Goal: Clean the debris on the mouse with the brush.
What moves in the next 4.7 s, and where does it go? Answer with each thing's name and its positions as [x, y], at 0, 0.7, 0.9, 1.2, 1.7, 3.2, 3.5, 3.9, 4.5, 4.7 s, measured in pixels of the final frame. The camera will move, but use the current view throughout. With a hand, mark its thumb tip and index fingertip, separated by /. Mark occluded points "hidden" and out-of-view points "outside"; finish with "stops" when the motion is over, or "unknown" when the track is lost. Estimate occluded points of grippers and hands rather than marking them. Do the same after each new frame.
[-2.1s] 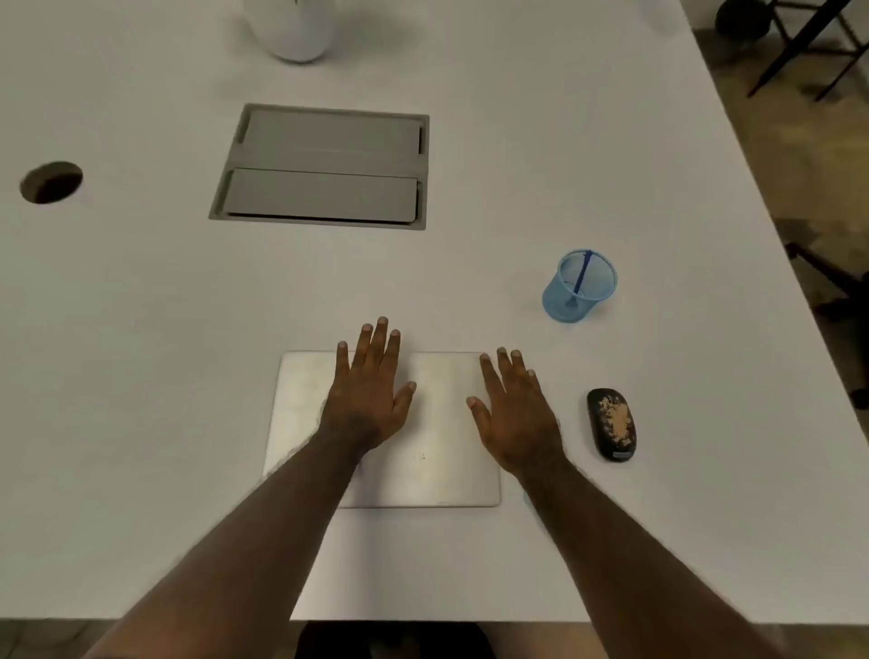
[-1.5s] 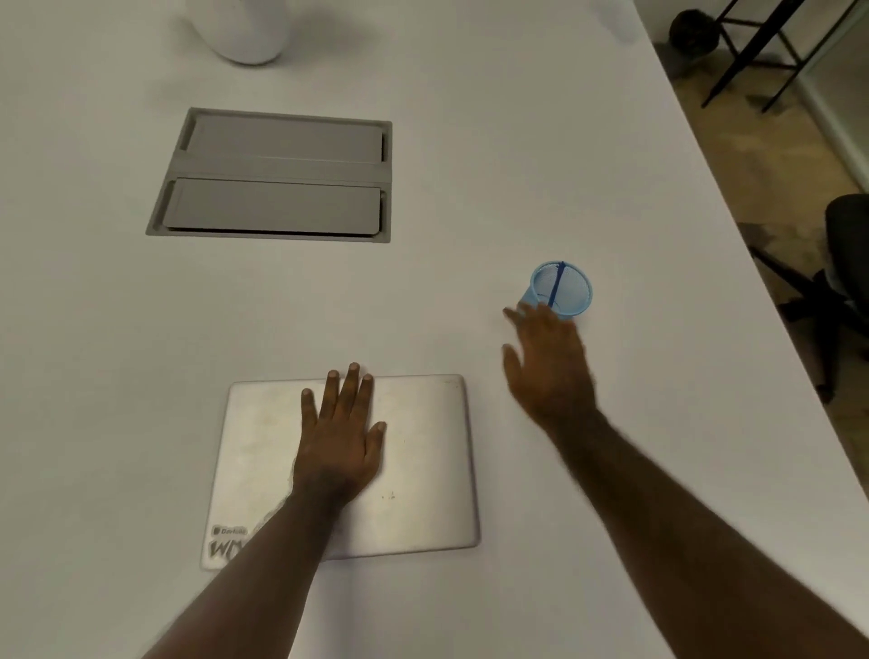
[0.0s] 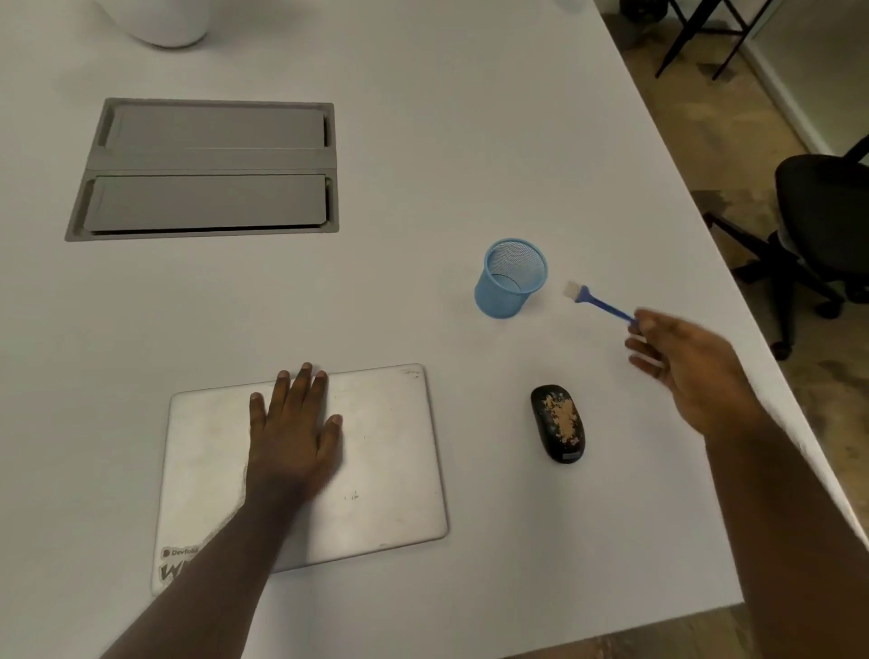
small blue brush: [611, 310] [606, 399] [599, 397] [596, 397] [618, 406] outside hidden hidden hidden hidden
black computer mouse: [558, 423] [558, 423] [562, 424] [561, 422] [567, 425] outside outside outside outside outside
left hand: [330, 420]/[319, 379] [534, 424]/[548, 432] [536, 422]/[551, 430] [540, 415]/[553, 418] [547, 415]/[563, 411] outside outside outside outside outside
right hand: [644, 322]/[637, 313] [607, 420]/[601, 417] [602, 417]/[592, 415] [600, 418]/[589, 416] [618, 431]/[613, 427] outside outside unknown

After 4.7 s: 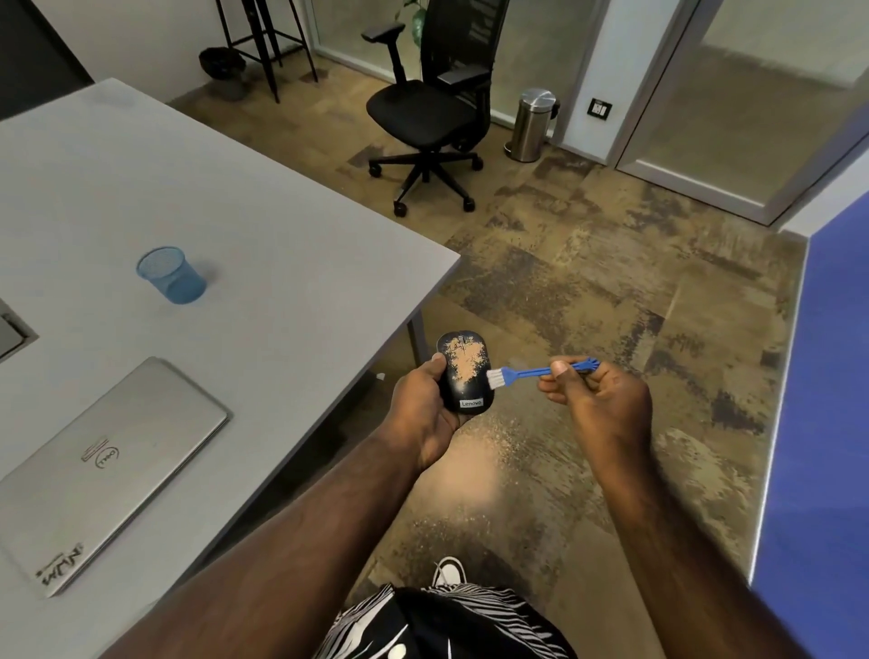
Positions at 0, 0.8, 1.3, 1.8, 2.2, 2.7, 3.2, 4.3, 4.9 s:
small blue brush: [540, 372] [535, 381] [556, 356] [550, 342] [550, 332] [543, 327] [541, 326] [558, 321] [571, 317]
black computer mouse: [466, 372] [471, 365] [474, 363] [483, 372] [482, 373] [487, 376] stops
left hand: [442, 360]/[465, 360] [448, 352]/[470, 354] [451, 352]/[471, 351] [460, 359]/[482, 359] [459, 360]/[481, 360] [464, 363]/[487, 361] [465, 361]/[488, 360] [470, 363]/[493, 363] [469, 357]/[499, 361]
right hand: [556, 363]/[551, 363] [549, 375]/[548, 366] [573, 348]/[571, 342] [566, 330]/[563, 331] [565, 321]/[564, 321] [556, 314]/[556, 314] [556, 312]/[555, 312] [572, 309]/[570, 308] [591, 304]/[589, 305]

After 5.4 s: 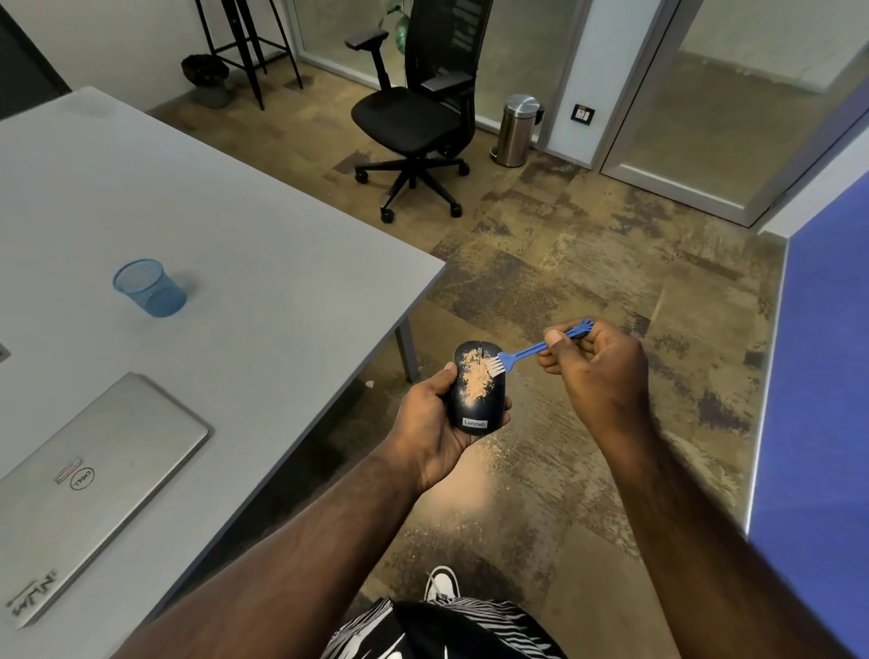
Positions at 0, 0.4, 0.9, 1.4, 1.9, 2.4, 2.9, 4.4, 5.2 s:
small blue brush: [538, 348] [540, 335] [548, 335] [552, 331] [539, 327] [535, 324] [543, 349] [536, 335] [548, 321]
right hand: [551, 330]/[553, 331] [555, 318]/[555, 318] [566, 317]/[566, 318] [569, 316]/[570, 315] [553, 310]/[553, 312] [546, 304]/[548, 308] [554, 322]/[553, 328] [550, 313]/[548, 318] [563, 299]/[562, 302]

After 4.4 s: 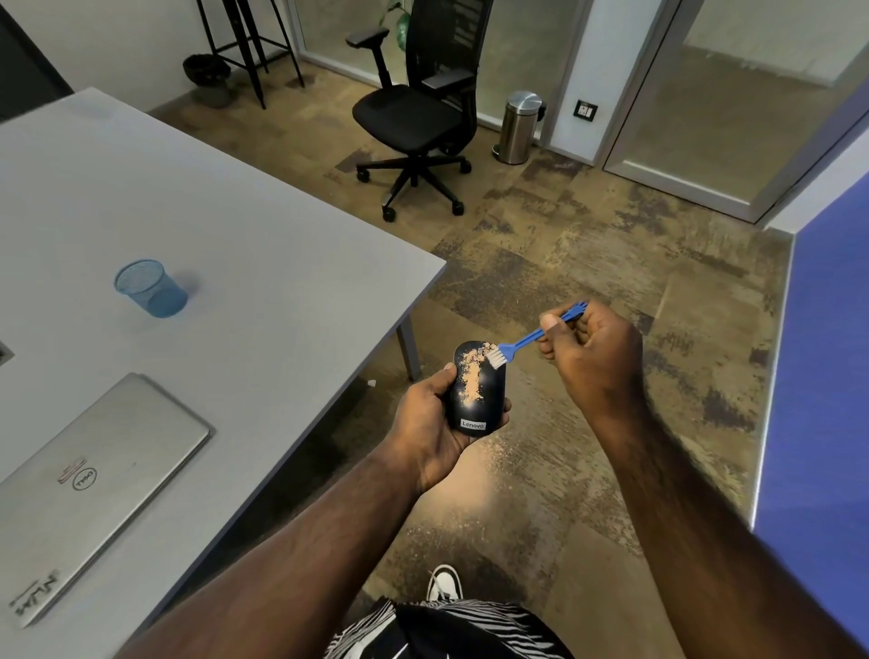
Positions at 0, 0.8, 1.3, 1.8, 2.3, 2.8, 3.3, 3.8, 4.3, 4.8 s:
small blue brush: [535, 336] [547, 321] [550, 313] [549, 312] [540, 314] [538, 324] [543, 325] [538, 321] [543, 332] [541, 378]
right hand: [548, 313]/[547, 318] [562, 299]/[561, 302] [564, 292]/[564, 298] [561, 292]/[563, 297] [551, 294]/[556, 302] [548, 301]/[552, 308] [556, 302]/[555, 309] [551, 299]/[551, 305] [555, 310]/[553, 315] [555, 359]/[546, 358]

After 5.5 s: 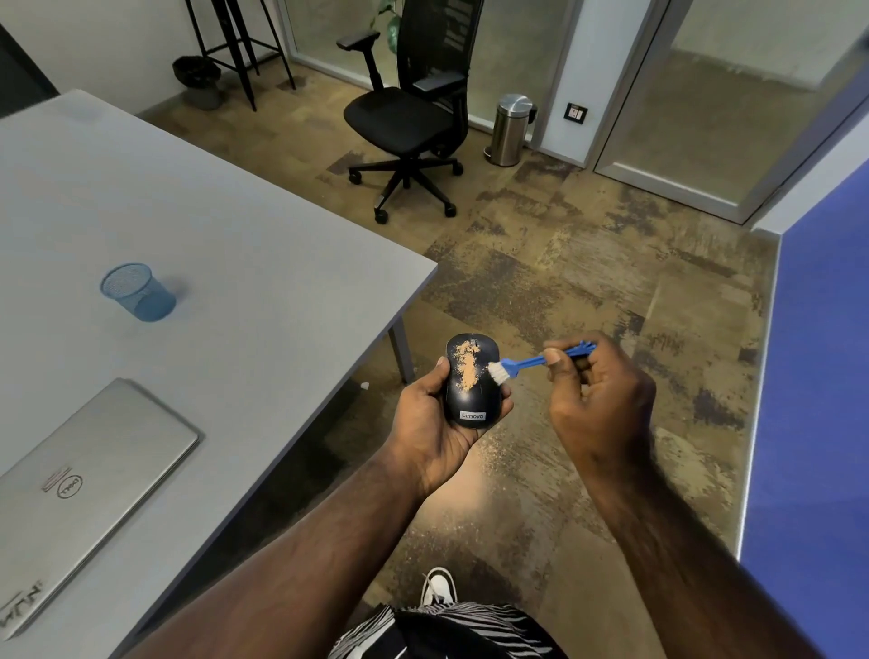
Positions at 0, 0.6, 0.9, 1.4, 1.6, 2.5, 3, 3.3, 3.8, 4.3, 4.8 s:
small blue brush: [539, 360] [549, 344] [541, 353] [544, 331] [540, 347] [534, 334] [540, 322] [537, 323] [527, 323] [534, 334] [550, 331]
black computer mouse: [472, 380] [475, 383] [474, 385] [478, 389] [478, 387] [482, 393] [484, 397] [483, 398] [485, 398] [485, 398] [486, 405]
left hand: [448, 361]/[492, 369] [450, 364]/[494, 374] [448, 365]/[494, 375] [452, 369]/[496, 381] [451, 367]/[496, 378] [456, 371]/[501, 382] [459, 376]/[502, 386] [459, 377]/[500, 384] [461, 376]/[500, 382] [463, 376]/[502, 383] [466, 383]/[504, 390]
right hand: [559, 348]/[553, 343] [568, 333]/[564, 330] [558, 334]/[553, 334] [560, 316]/[556, 316] [556, 321]/[552, 328] [546, 311]/[548, 318] [553, 307]/[554, 309] [550, 307]/[549, 311] [540, 308]/[535, 309] [545, 320]/[540, 319] [557, 315]/[555, 314]

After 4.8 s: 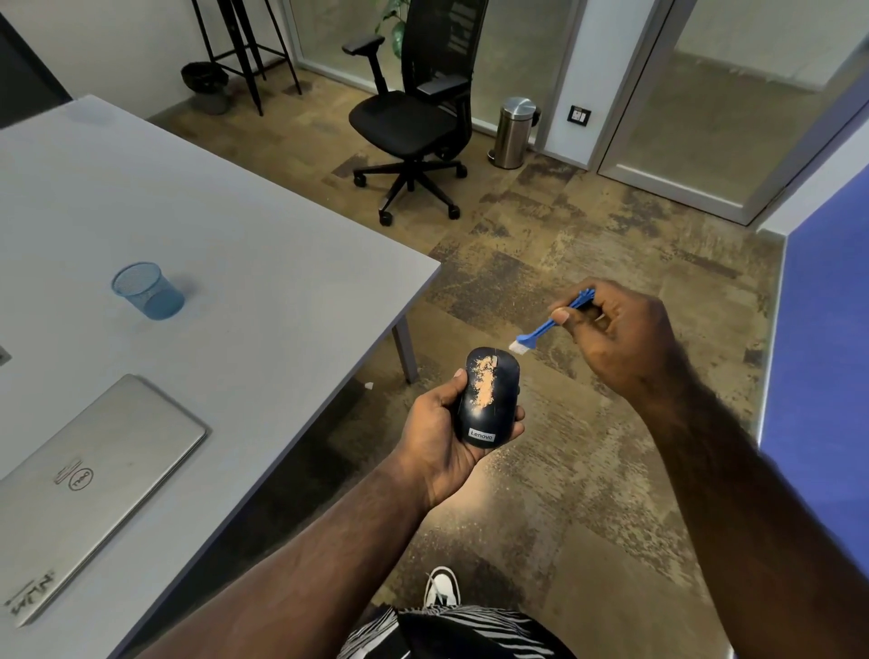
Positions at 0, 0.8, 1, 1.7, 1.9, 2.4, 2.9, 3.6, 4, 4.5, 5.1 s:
small blue brush: [550, 323] [565, 340] [554, 370] [541, 401] [548, 400] [523, 404] [544, 358] [560, 345] [568, 335] [549, 344] [554, 326]
black computer mouse: [487, 397] [480, 389] [479, 387] [480, 380] [480, 378] [483, 379] [485, 379] [484, 382] stops
left hand: [467, 375]/[504, 382] [456, 369]/[501, 380] [457, 367]/[495, 375] [459, 361]/[496, 366] [462, 360]/[499, 359] [453, 363]/[498, 361] [458, 360]/[505, 364] [458, 360]/[504, 365] [461, 362]/[509, 369] stops
right hand: [557, 308]/[554, 307] [580, 327]/[573, 320] [563, 352]/[555, 347] [553, 389]/[544, 386] [565, 386]/[555, 378] [537, 394]/[530, 390] [563, 347]/[557, 344] [576, 320]/[569, 326] [585, 311]/[577, 314] [564, 317]/[559, 324] [568, 301]/[568, 309]

